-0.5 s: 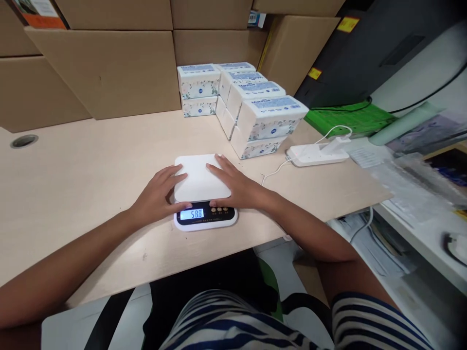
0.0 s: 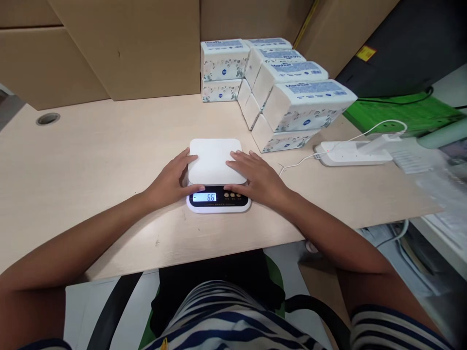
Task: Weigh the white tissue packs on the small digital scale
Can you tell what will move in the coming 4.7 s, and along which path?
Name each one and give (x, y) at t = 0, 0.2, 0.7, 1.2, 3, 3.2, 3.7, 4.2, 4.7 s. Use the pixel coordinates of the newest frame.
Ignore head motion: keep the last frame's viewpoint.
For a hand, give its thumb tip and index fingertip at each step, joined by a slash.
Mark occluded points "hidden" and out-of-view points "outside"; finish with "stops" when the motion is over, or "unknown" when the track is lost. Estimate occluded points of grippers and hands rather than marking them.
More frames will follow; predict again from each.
white floral tissue pack: (311, 105) (311, 105) (311, 105) (311, 105) (309, 109) (312, 110) (251, 132) (215, 153) (218, 149)
left hand: (206, 188)/(198, 158) (206, 189)/(198, 158) (205, 189)/(200, 157) (206, 186)/(203, 158) (181, 162)/(182, 146) (183, 163)/(184, 146) (190, 177)/(192, 149) (196, 178)/(206, 160) (194, 171)/(204, 162)
right hand: (222, 188)/(221, 164) (223, 188)/(222, 164) (232, 196)/(223, 164) (230, 194)/(220, 165) (314, 103)/(320, 103) (315, 105)/(325, 109) (273, 115)/(288, 109) (230, 171)/(248, 137) (231, 170)/(245, 135)

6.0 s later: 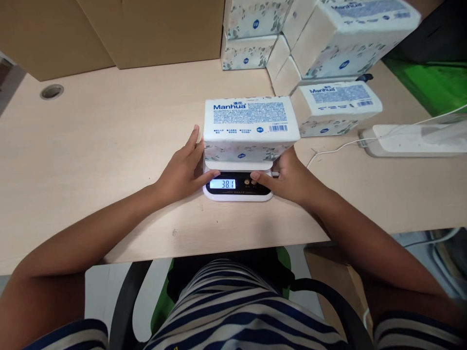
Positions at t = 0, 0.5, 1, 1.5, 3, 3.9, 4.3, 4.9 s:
white floral tissue pack: (336, 108) (336, 108) (336, 108) (336, 92) (328, 113) hidden hidden (305, 86)
left hand: (221, 173)/(217, 141) (219, 169)/(217, 140) (217, 165)/(212, 130) (216, 165)/(203, 129) (220, 169)/(214, 130) (218, 169)/(209, 130) (218, 168)/(207, 129) (219, 171)/(209, 122)

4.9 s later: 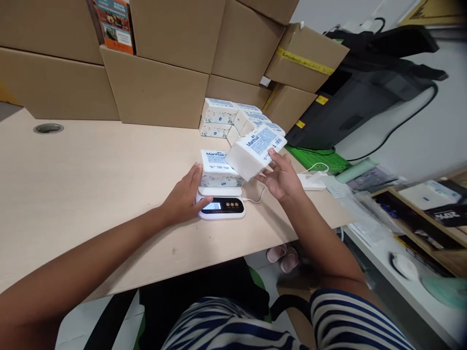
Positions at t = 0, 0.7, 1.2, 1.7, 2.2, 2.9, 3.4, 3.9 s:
white floral tissue pack: (219, 168) (219, 168) (219, 168) (219, 168) (219, 168) (220, 171) (203, 148) hidden
white floral tissue pack: (256, 152) (274, 164) (268, 163) (262, 162) stops
left hand: (213, 197)/(203, 165) (209, 194)/(199, 165) (206, 192)/(194, 164) (207, 188)/(197, 165) (207, 188)/(199, 168) (207, 190)/(201, 176) stops
right hand: (266, 149)/(275, 149) (281, 158)/(283, 160) unknown

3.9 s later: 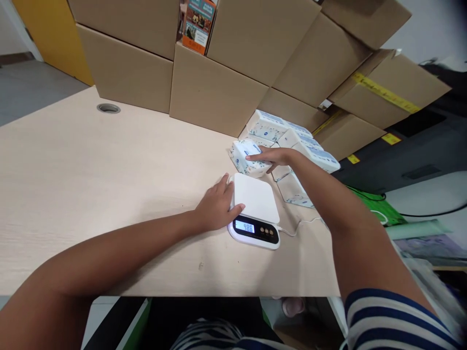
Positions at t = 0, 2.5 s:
left hand: (244, 206)/(235, 183) (241, 209)/(239, 192)

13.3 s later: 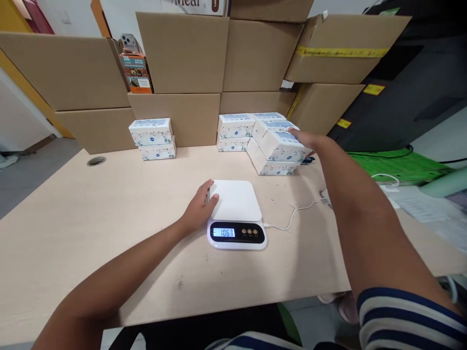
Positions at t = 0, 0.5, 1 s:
white floral tissue pack: hidden (290, 159) (281, 172)

